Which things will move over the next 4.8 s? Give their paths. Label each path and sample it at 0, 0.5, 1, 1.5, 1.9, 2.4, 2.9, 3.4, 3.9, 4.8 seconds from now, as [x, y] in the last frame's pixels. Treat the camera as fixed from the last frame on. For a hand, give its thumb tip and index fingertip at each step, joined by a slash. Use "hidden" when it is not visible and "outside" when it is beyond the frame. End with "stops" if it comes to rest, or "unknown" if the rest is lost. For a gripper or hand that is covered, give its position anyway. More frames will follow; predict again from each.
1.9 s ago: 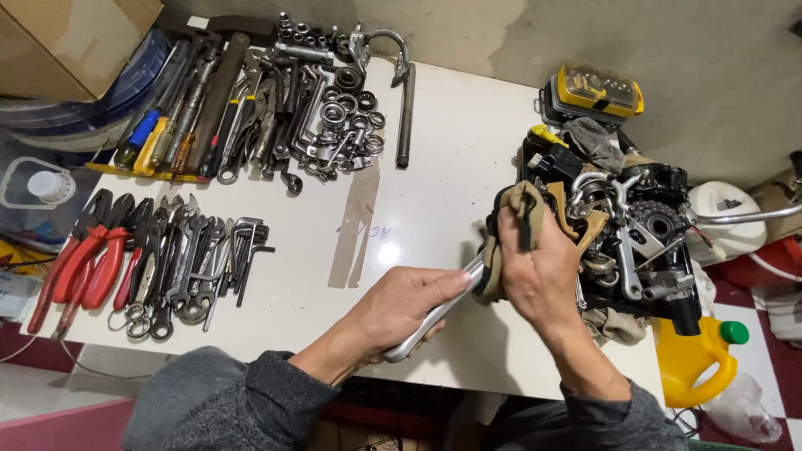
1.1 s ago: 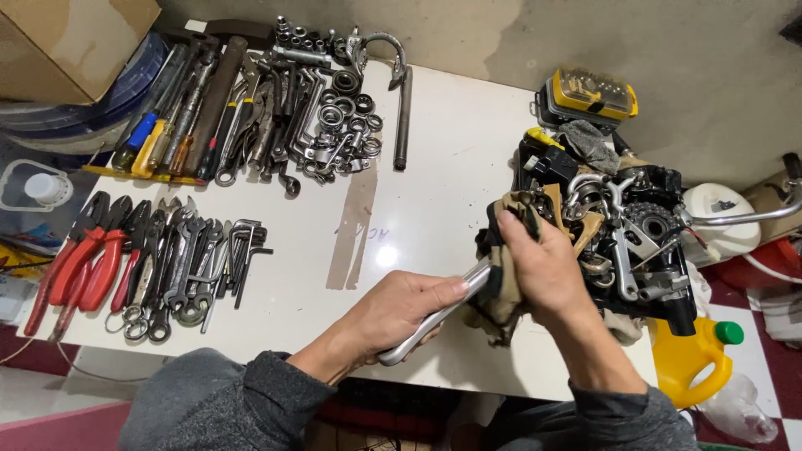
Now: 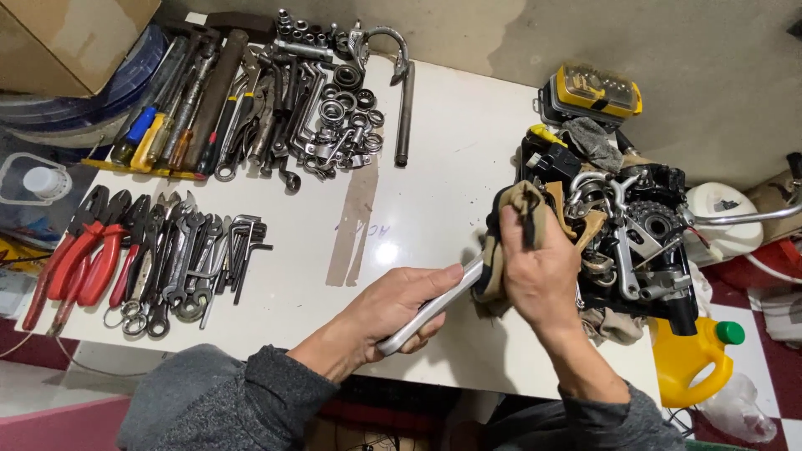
silver bicycle crank arm: [451, 294] [446, 290] [455, 304] [442, 281] [464, 274] [467, 275] [455, 270] [462, 274] [469, 299] [405, 359]
camouflage rag: [506, 243] [515, 229] [508, 228] [502, 230] [501, 249] [512, 256] [506, 225] [523, 239] [531, 258] [439, 313]
left hand: [458, 269]/[470, 292] [456, 259]/[464, 295] [474, 294]/[491, 288] [451, 260]/[450, 286] [467, 297]/[466, 266] [468, 294]/[474, 265] [465, 278]/[471, 252] [458, 293]/[464, 257] [472, 343]/[477, 303] [361, 306]/[423, 354]
right hand: [505, 209]/[500, 227] [520, 212]/[512, 202] [509, 213]/[505, 213] [498, 220]/[503, 205] [512, 196]/[509, 225] [526, 200]/[508, 211] [493, 216]/[499, 209] [521, 218]/[513, 213] [539, 214]/[533, 200] [463, 332]/[448, 315]

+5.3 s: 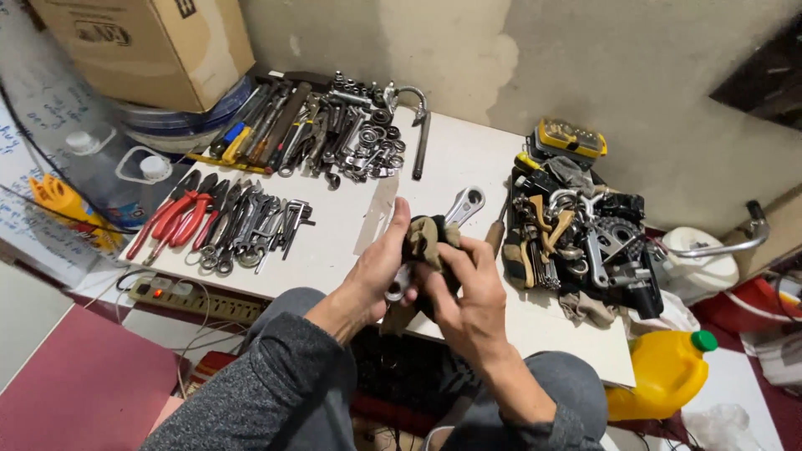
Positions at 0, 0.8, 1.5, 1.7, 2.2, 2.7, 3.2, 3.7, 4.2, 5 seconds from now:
silver bicycle crank arm: [439, 241] [417, 237] [431, 241] [422, 237] [423, 244] [428, 241] [411, 255] [415, 240] [422, 250] [427, 268]
camouflage rag: [429, 253] [437, 231] [462, 222] [453, 215] [464, 213] [460, 220] [434, 235] [411, 249] [467, 216] [452, 230]
left hand: [398, 198]/[440, 241] [400, 191]/[424, 234] [408, 199]/[437, 245] [395, 196]/[430, 239] [400, 206]/[427, 248] [416, 215]/[420, 273] [415, 236]/[422, 253] [404, 245]/[410, 261] [425, 244]/[438, 254] [436, 277]/[444, 270]
right hand: [425, 265]/[431, 248] [445, 231]/[441, 225] [470, 217]/[466, 209] [460, 224]/[457, 218] [461, 227]/[457, 219] [468, 223]/[463, 215] [448, 232]/[442, 222] [413, 254]/[408, 250] [479, 212]/[472, 205] [457, 220]/[454, 213]

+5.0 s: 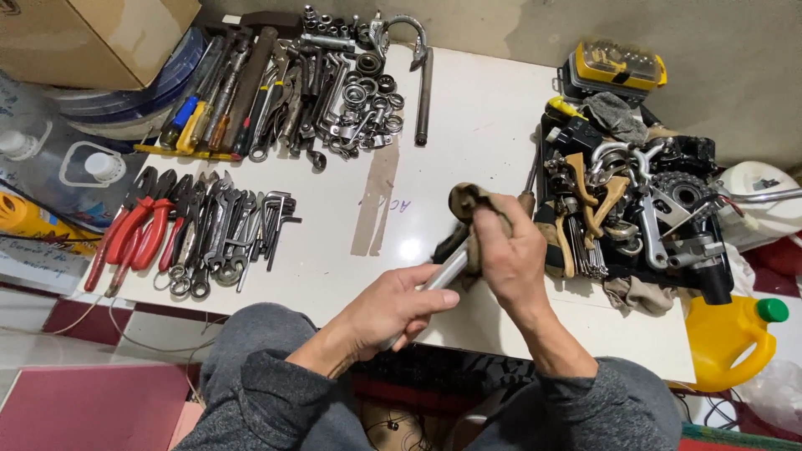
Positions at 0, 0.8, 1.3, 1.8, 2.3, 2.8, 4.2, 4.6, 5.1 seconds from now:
silver bicycle crank arm: [441, 279] [454, 279] [457, 276] [458, 273] [463, 274] [433, 259] [432, 278] [439, 274] [436, 284]
camouflage rag: [470, 225] [485, 250] [485, 245] [487, 243] [493, 241] [465, 220] [460, 240] [474, 246] [471, 251]
left hand: [452, 297]/[462, 279] [459, 305]/[467, 289] [460, 306]/[469, 284] [463, 306]/[468, 299] [468, 308]/[471, 296] [441, 271]/[452, 267] [441, 293]/[446, 302] [446, 297]/[449, 305] [444, 301]/[444, 311]
right hand: [476, 212]/[471, 200] [493, 212]/[485, 213] [503, 210]/[488, 211] [509, 219]/[499, 214] [506, 212]/[497, 216] [455, 220]/[448, 190] [461, 234]/[463, 213] [471, 222]/[474, 207] [475, 227]/[469, 216]

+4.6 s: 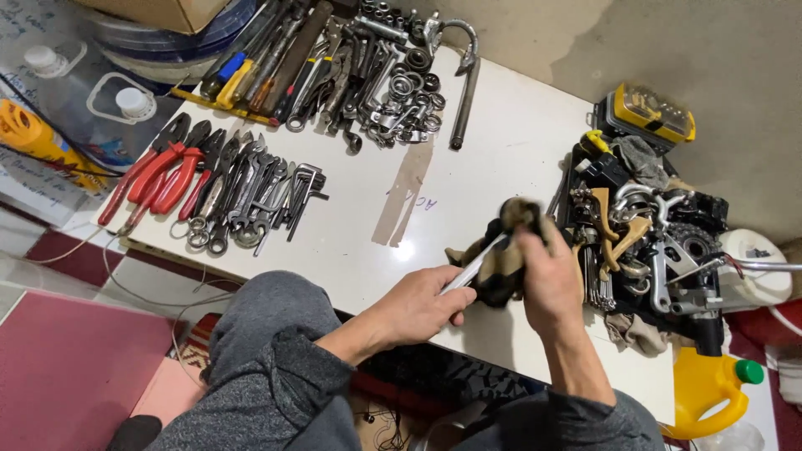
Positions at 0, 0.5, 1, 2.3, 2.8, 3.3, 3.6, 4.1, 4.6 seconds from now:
silver bicycle crank arm: [465, 274] [461, 284] [462, 278] [453, 270] [440, 253] [447, 256] [452, 265] stops
camouflage rag: [503, 254] [500, 259] [509, 254] [530, 232] [449, 275] [451, 285] [462, 276] [435, 288] [477, 257]
left hand: [472, 298]/[470, 306] [468, 301]/[464, 311] [477, 292]/[474, 294] [449, 238]/[463, 281] [410, 211]/[448, 271] [423, 216]/[453, 273] [426, 214]/[461, 272] [417, 207]/[460, 268] [435, 212]/[468, 273]
right hand: [506, 230]/[507, 217] [509, 236]/[503, 225] [524, 225]/[522, 210] [537, 233]/[547, 210] [443, 282]/[446, 266] [445, 272]/[446, 258] [464, 261]/[467, 259] [428, 297]/[428, 293] [483, 244]/[484, 234]

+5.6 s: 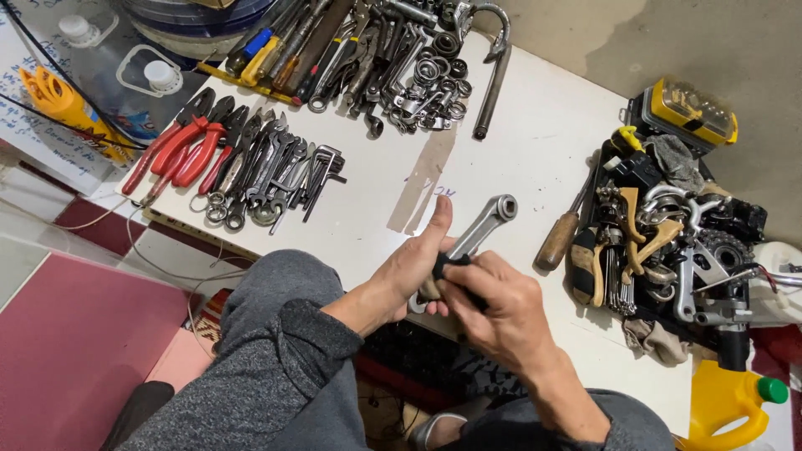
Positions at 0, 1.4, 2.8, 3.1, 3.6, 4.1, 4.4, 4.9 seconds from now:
silver bicycle crank arm: [460, 251] [480, 272] [476, 280] [487, 272] [486, 279] [485, 267] [474, 275] [482, 282]
camouflage rag: [451, 278] [512, 261] [504, 264] [517, 271] [520, 276] [540, 246] [507, 245] [503, 260]
left hand: [444, 195]/[477, 259] [479, 289]/[484, 290] [478, 294]/[474, 302] [477, 293]/[484, 266] [484, 297]/[485, 279] [486, 263]/[500, 277] [485, 264]/[488, 284] [490, 291]/[493, 298]
right hand: [444, 285]/[444, 282] [543, 216]/[532, 220] [514, 225]/[511, 222] [545, 221]/[532, 228] [550, 232]/[538, 233] [595, 217]/[575, 214] [508, 232]/[508, 216] [506, 230]/[506, 223]

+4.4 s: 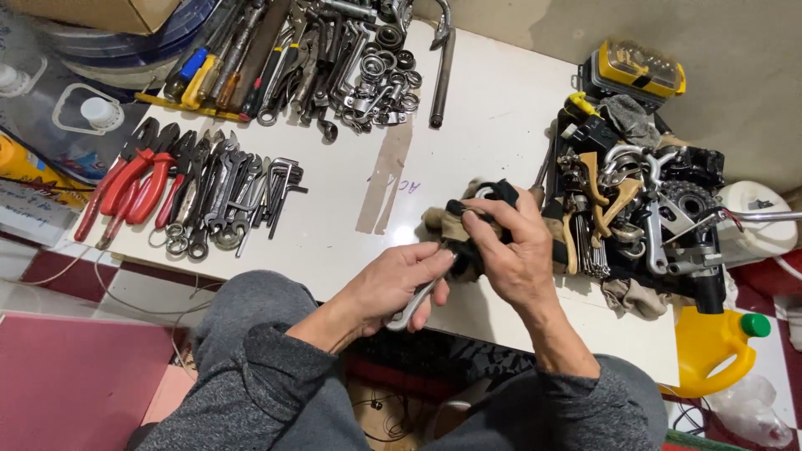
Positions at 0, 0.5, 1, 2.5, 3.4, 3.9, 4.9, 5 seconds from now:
silver bicycle crank arm: [441, 263] [451, 268] [441, 268] [418, 240] [415, 248] [389, 211] [408, 228] [422, 239]
camouflage rag: [469, 228] [469, 243] [484, 249] [491, 207] [474, 220] [442, 245] [487, 219] [461, 225]
left hand: [450, 251]/[458, 270] [459, 276]/[465, 283] [452, 266]/[463, 264] [425, 231]/[434, 245] [438, 237]/[427, 271] [427, 222]/[411, 237] [422, 230]/[421, 253] [429, 245]/[430, 260]
right hand: [467, 215]/[465, 199] [468, 213]/[466, 207] [482, 235]/[475, 212] [514, 199]/[509, 180] [506, 197]/[516, 192] [494, 235]/[488, 227] [542, 202]/[527, 213] [477, 226]/[467, 223]

